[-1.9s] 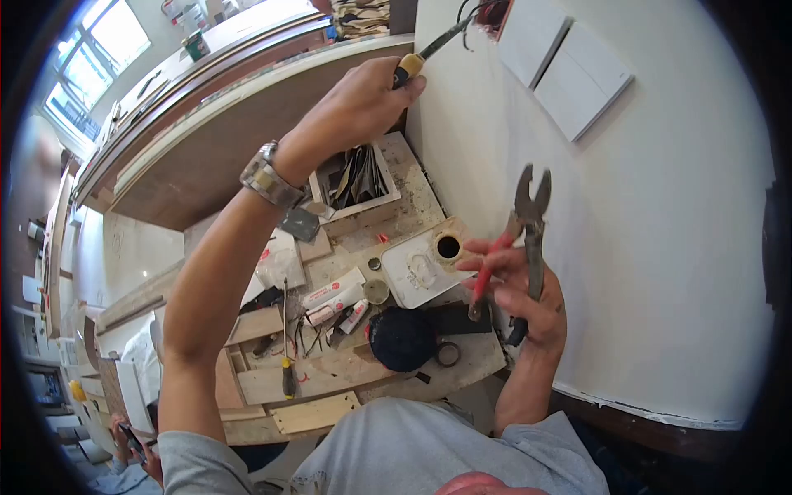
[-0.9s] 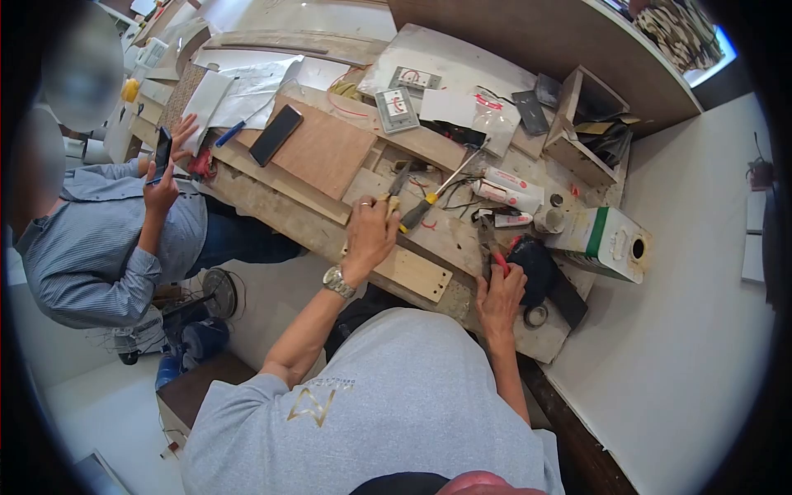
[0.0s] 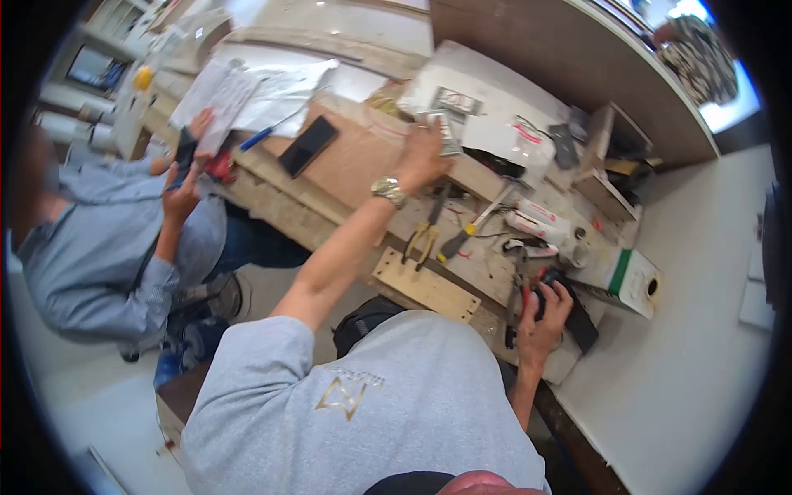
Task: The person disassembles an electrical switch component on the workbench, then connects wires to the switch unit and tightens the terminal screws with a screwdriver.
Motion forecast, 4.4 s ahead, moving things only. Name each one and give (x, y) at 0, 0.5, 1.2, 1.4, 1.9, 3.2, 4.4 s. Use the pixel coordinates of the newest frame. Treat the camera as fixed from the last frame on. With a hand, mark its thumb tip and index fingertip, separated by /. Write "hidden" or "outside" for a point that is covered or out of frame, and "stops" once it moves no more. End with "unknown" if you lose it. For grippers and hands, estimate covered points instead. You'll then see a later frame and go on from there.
white double switch unit with grey back: (439, 132) (442, 133) (462, 191) (469, 208) (479, 233) (428, 234) (398, 240)
white switch rocker cover: hidden hidden (487, 193) (494, 215) (499, 246) (440, 244) (408, 251)
white switch rocker cover: hidden hidden (448, 192) (454, 206) (469, 225) (425, 224) (396, 230)
left hand: (449, 162)/(435, 118) (445, 158)/(445, 107) (428, 186)/(478, 169) (425, 191)/(493, 191) (448, 203)/(506, 224) (420, 230)/(441, 217) (385, 234)/(406, 216)
right hand: (537, 297)/(544, 286) (661, 307)/(673, 298) (553, 262)/(555, 243) (518, 262)/(525, 239) (500, 278)/(522, 246) (503, 269)/(509, 252) (530, 301)/(532, 291)

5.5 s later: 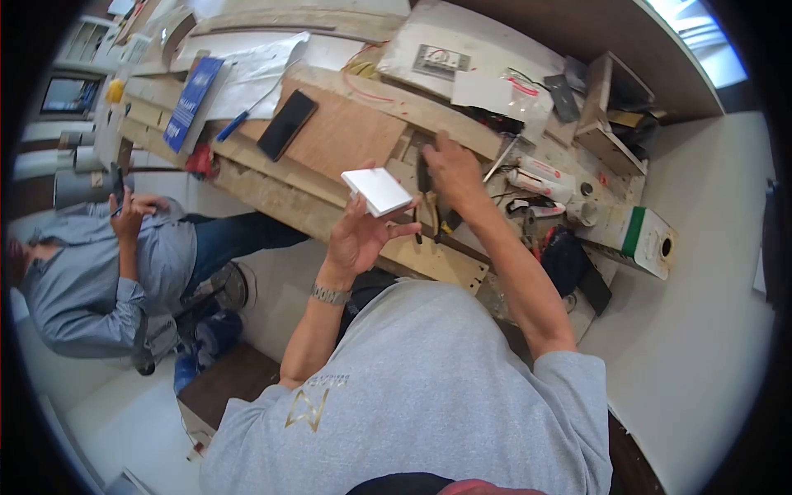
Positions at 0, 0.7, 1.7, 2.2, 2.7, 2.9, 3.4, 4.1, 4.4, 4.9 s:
white double switch unit with grey back: (377, 192) (368, 212) (407, 167) (403, 167) (399, 162) (400, 164) (394, 171) (398, 169) (401, 168) (411, 178)
small yellow and black screwdriver: hidden (410, 131) (475, 262) (470, 261) (462, 257) (462, 258) (462, 256) (452, 247) stops
white switch rocker cover: (389, 200) (355, 223) (410, 172) (411, 175) (411, 169) (411, 171) (408, 182) (418, 171) (416, 180) (421, 192)
white switch rocker cover: (365, 182) (381, 198) (399, 155) (390, 150) (385, 145) (388, 147) (383, 154) (379, 154) (389, 149) (401, 159)
left hand: (356, 196)/(374, 163) (325, 198)/(370, 172) (378, 159)/(405, 139) (390, 171)/(390, 129) (390, 168)/(382, 125) (391, 169)/(386, 127) (391, 178)/(380, 135) (405, 173)/(380, 141) (406, 180)/(381, 130) (415, 193)/(401, 134)
right hand: (433, 160)/(430, 151) (412, 149)/(416, 129) (474, 275)/(484, 255) (472, 276)/(479, 258) (464, 265)/(469, 251) (475, 264)/(475, 248) (461, 266)/(464, 243) (448, 254)/(440, 244) (456, 254)/(451, 247) (452, 252)/(449, 246)

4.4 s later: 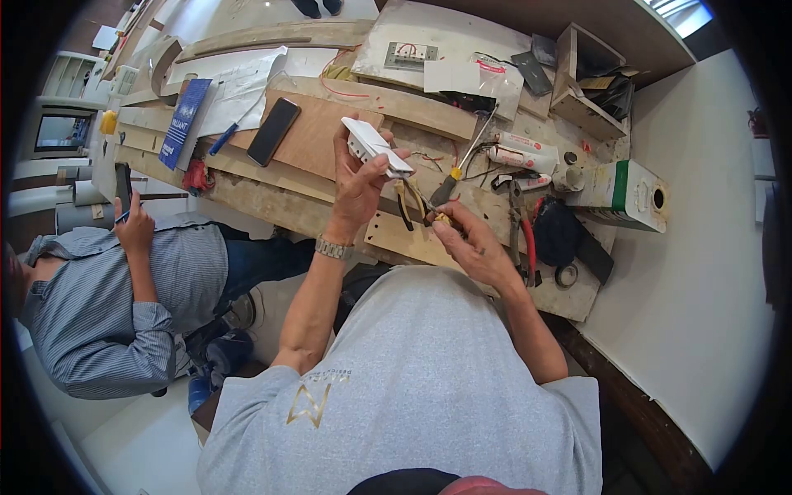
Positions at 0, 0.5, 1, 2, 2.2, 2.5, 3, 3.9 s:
white double switch unit with grey back: (376, 148) (386, 156) (382, 152) (402, 185) (391, 181) (387, 181) (389, 164) (352, 204)
small yellow and black screwdriver: (441, 219) (438, 218) (441, 217) (474, 165) (482, 137) (490, 102) (480, 187) (450, 198)
white switch rocker cover: (394, 161) (400, 172) (397, 166) (447, 155) (457, 131) (444, 119) stops
white switch rocker cover: (363, 132) (375, 139) (368, 137) (398, 166) (387, 163) (385, 164) (391, 143) (366, 194)
left hand: (380, 157)/(355, 118) (390, 168)/(373, 118) (384, 164)/(369, 120) (400, 199)/(401, 147) (379, 189)/(384, 149) (373, 185)/(383, 145) (360, 146)/(395, 127) (323, 180)/(372, 174)
right hand: (438, 222)/(434, 218) (434, 222)/(433, 219) (439, 225)/(438, 221) (457, 173)/(467, 156) (472, 133)/(480, 126) (482, 107)/(495, 92) (483, 195)/(481, 171) (451, 214)/(445, 192)

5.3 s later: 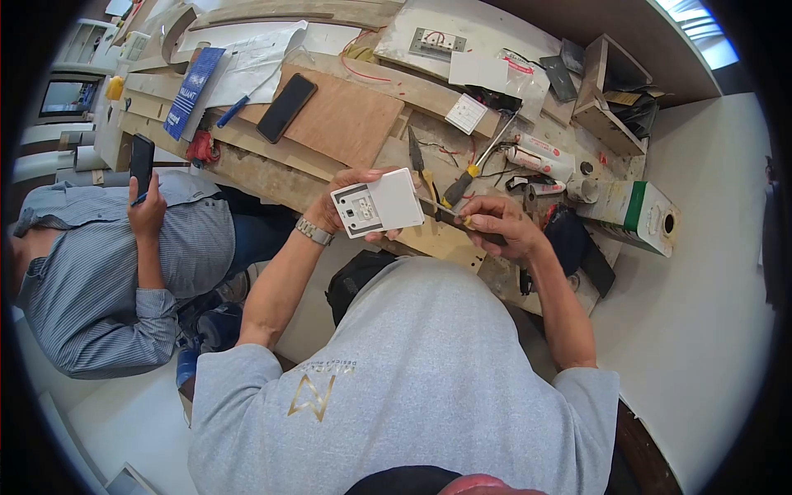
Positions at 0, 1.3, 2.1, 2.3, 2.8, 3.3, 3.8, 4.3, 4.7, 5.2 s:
white double switch unit with grey back: (377, 204) (407, 211) (415, 203) (419, 200) (417, 203) (387, 170) (375, 173) (429, 170) (465, 185) (497, 178)
small yellow and black screwdriver: (465, 223) (481, 207) (495, 198) (466, 199) (454, 200) (487, 152) (453, 116) (616, 385) (640, 438) (582, 300)
white switch rocker cover: (397, 199) (425, 209) (433, 197) (438, 193) (438, 191) (463, 133) (425, 97) stops
left hand: (374, 168)/(415, 184) (417, 184)/(442, 196) (421, 175)/(442, 181) (424, 174)/(446, 176) (424, 177)/(444, 175) (376, 143)/(408, 141) (352, 148)/(391, 143) (411, 138)/(450, 136) (449, 145)/(491, 152) (485, 142)/(519, 154)
right hand: (472, 221)/(460, 219) (478, 209)/(483, 205) (472, 197)/(481, 179) (443, 193)/(455, 185) (423, 208)/(450, 192) (464, 145)/(475, 140) (432, 118)/(443, 106) (606, 461)/(592, 489) outside (590, 285)/(579, 269)

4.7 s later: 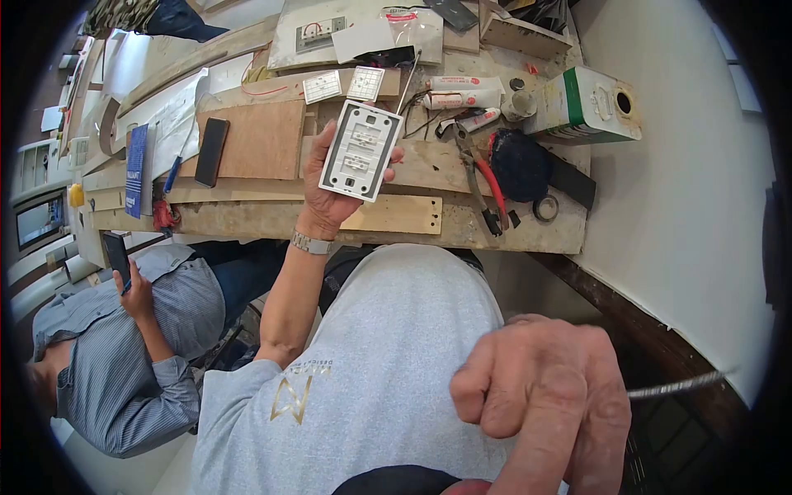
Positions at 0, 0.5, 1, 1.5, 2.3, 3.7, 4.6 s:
yellow and black needle-nose pliers: (285, 145) (285, 145) (285, 145) (285, 145) (285, 145) (341, 193) (667, 161)
white double switch unit with grey back: (360, 151) (390, 130) (425, 124) (420, 120) (408, 113) (307, 100) (424, 55)
small yellow and black screwdriver: (637, 394) (547, 219) (452, 152) (446, 161) (451, 171) stops
left hand: (325, 122)/(374, 108) (359, 102)/(406, 97) (417, 123)/(425, 86) (413, 124)/(426, 100) (374, 89)/(396, 88) (277, 115)/(286, 79) (413, 56)/(408, 17)
right hand: outside (527, 198)/(511, 186) (454, 180)/(447, 151) (462, 171)/(461, 147) (524, 186)/(527, 180) (337, 176)/(352, 172) (598, 165)/(576, 163)

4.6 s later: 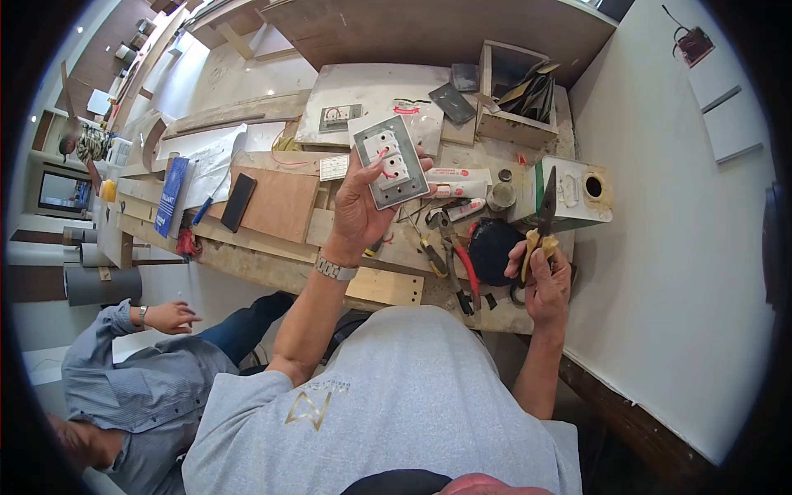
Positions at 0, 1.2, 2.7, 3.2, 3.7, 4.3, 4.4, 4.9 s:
yellow and black needle-nose pliers: (540, 241) (499, 274) (497, 274) (492, 272) (492, 273) (483, 261) (485, 259) (491, 268)
white double switch unit with grey back: (391, 162) (410, 203) (415, 216) (409, 216) (408, 220) (415, 197) stops
left hand: (378, 165)/(385, 128) (392, 200)/(406, 172) (405, 215)/(415, 188) (398, 217)/(406, 191) (401, 221)/(407, 199) (414, 199)/(414, 184) (414, 194)/(414, 179) (411, 198)/(417, 176)
right hand: (541, 250)/(522, 249) (482, 278)/(474, 280) (481, 277)/(473, 280) (478, 278)/(472, 280) (476, 284)/(474, 287) (468, 278)/(471, 288) (468, 277)/(470, 286) (476, 283)/(474, 285)

